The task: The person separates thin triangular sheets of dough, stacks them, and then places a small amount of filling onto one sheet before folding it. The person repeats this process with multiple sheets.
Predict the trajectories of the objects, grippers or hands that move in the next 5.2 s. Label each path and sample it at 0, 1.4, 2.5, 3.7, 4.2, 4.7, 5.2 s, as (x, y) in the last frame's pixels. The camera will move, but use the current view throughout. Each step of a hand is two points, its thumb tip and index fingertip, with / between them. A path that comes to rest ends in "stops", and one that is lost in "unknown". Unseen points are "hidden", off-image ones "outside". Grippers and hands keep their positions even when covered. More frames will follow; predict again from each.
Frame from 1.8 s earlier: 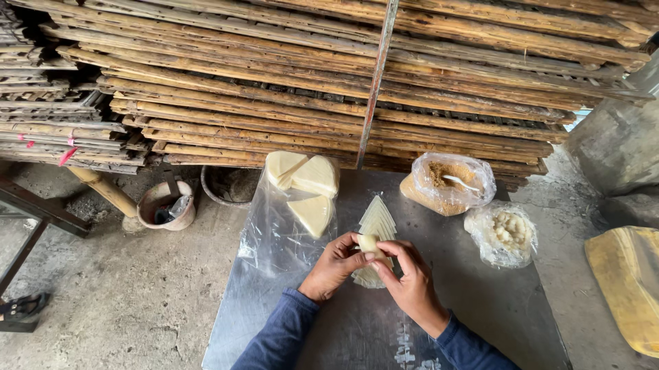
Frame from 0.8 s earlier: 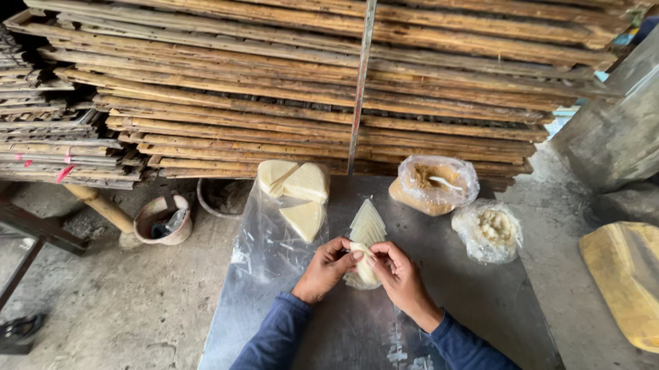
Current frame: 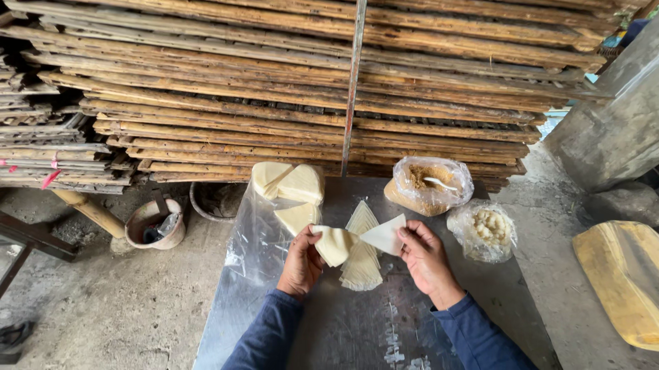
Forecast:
thin triangular dough sheet: (385, 235) (354, 274) (358, 278) stops
thin triangular dough sheet: hidden hidden hidden (359, 240) (380, 230) (408, 249) (406, 240)
left hand: (317, 234)/(320, 233) (309, 227)/(314, 223) (330, 231)/(333, 231) (340, 240)/(341, 238) (316, 228)/(319, 224) stops
right hand: (403, 231)/(402, 229) (363, 283)/(358, 271) (356, 265)/(358, 250) (363, 238)/(361, 235) (397, 228)/(394, 223) (417, 247)/(414, 237) (413, 236)/(412, 229)

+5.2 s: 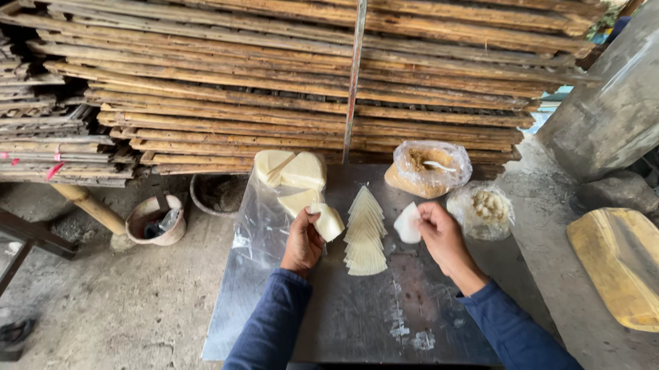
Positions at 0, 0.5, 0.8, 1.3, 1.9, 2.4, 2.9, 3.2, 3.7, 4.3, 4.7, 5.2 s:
small stack of triangular dough sheets: (327, 222) (325, 220) (327, 219) (328, 220) (334, 221) (343, 223) (340, 226) (333, 222) (327, 219) stops
thin triangular dough sheet: (408, 224) (357, 257) (356, 258) (359, 264) (360, 269) (360, 269) (360, 269) (360, 269) (360, 269) hidden hidden hidden
thin triangular dough sheet: hidden hidden hidden hidden hidden hidden (354, 221) (368, 221) (398, 234) (359, 274) stops
left hand: (315, 213)/(319, 209) (316, 210)/(317, 209) (318, 211)/(320, 208) (320, 212)/(321, 209) (326, 214)/(328, 212) (334, 217)/(334, 216) (335, 217)/(337, 217) (323, 211)/(323, 211) (316, 207)/(316, 208) stops
right hand: (415, 220)/(413, 214) (372, 262)/(364, 252) (366, 275)/(359, 263) (363, 282)/(356, 270) (359, 281)/(359, 265) (355, 237)/(357, 222) (353, 218)/(353, 212) (376, 217)/(374, 215) (405, 225)/(401, 223) (369, 276)/(363, 265) (365, 284)/(357, 272) (364, 294)/(357, 280)

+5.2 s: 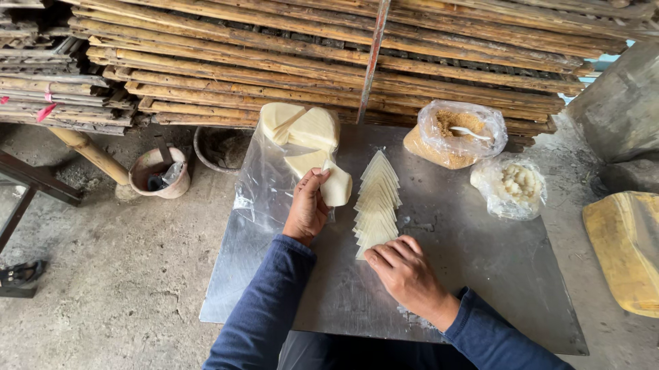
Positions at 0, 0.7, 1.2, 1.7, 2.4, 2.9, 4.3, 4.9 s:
small stack of triangular dough sheets: (336, 185) (348, 185) (348, 188) (347, 189) (335, 182) (335, 183) (354, 187) (340, 186)
thin triangular dough sheet: hidden hidden (358, 181) (396, 190) (382, 241) (372, 252) (375, 261) (375, 261)
left hand: (325, 173)/(327, 174) (336, 177)/(345, 175) (347, 182)/(344, 179) (333, 177)/(332, 175) (325, 172)/(325, 172) (325, 172)/(325, 172) (350, 187)/(348, 188) (330, 173)/(331, 176)
right hand: (373, 267)/(367, 252) (352, 194)/(357, 179) (357, 189)/(356, 182) (409, 187)/(406, 182) (388, 241)/(383, 235) (381, 264)/(375, 252) (347, 204)/(356, 185) (401, 195)/(397, 192)

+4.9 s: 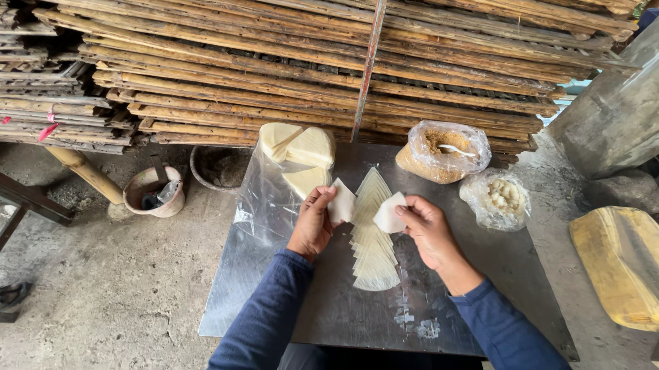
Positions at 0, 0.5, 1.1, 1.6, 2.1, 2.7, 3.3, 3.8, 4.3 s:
thin triangular dough sheet: (390, 214) (372, 275) (372, 278) (375, 290) stops
torn dough sheet: hidden hidden hidden (344, 204) (360, 201) (394, 235) (366, 285) (373, 289) (366, 296)
left hand: (331, 189)/(332, 192) (327, 186)/(327, 189) (327, 185)/(328, 188) (336, 193)/(339, 193) (349, 199)/(364, 194) (340, 194)/(352, 195) (343, 193)/(349, 195) (347, 196)/(353, 198) (365, 225)/(366, 207)
right hand: (399, 210)/(395, 208) (382, 262)/(377, 252) (378, 292)/(371, 276) (368, 282)/(372, 254) (360, 208)/(362, 197) (396, 226)/(389, 220) (377, 293)/(372, 277) (372, 307)/(364, 287) (358, 318)/(365, 289)

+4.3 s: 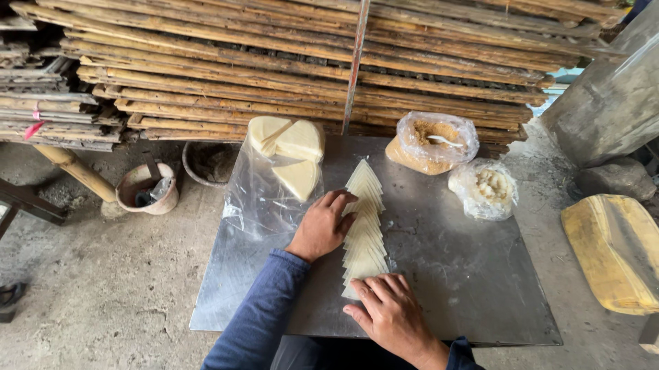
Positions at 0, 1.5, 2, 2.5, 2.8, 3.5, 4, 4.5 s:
torn dough sheet: (355, 287) (252, 305) stops
left hand: (353, 216)/(354, 198) (343, 266)/(331, 236) stops
right hand: (346, 309)/(353, 280) (520, 199)/(505, 178) (503, 204)/(481, 185) (508, 201)/(483, 179) (508, 197)/(484, 183) (505, 197)/(479, 179) (501, 195)/(482, 188) (495, 200)/(477, 176)

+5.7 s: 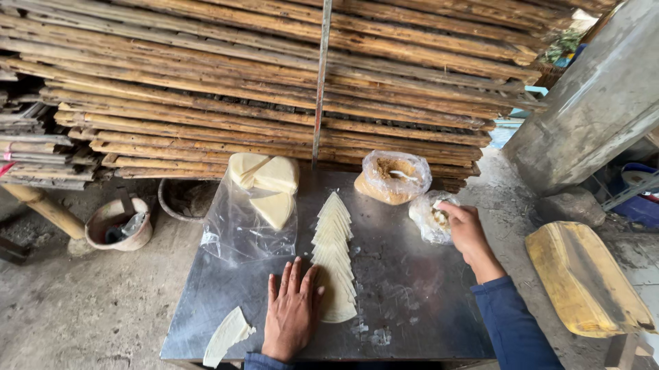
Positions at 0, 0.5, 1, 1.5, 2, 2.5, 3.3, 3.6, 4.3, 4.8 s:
dab of white paste: (437, 205) (436, 206) (380, 251) (340, 275) (342, 273) (341, 271) (339, 269) (338, 260) (337, 244) hidden
left hand: (320, 289)/(311, 264) (319, 288)/(311, 263) (324, 285)/(317, 259) (325, 286)/(315, 260) (328, 284)/(317, 258) (328, 286)/(317, 260) (328, 287)/(317, 260) (326, 286)/(318, 259) (331, 272)/(326, 244) (330, 269)/(324, 244)
right hand: (451, 218)/(439, 209) (450, 218)/(438, 210) (401, 264)/(386, 254) (363, 279)/(342, 279) (363, 275)/(346, 278) (377, 285)/(343, 264) (375, 269)/(338, 271) (366, 264)/(335, 261) (368, 253)/(338, 246) (345, 279)/(339, 251)

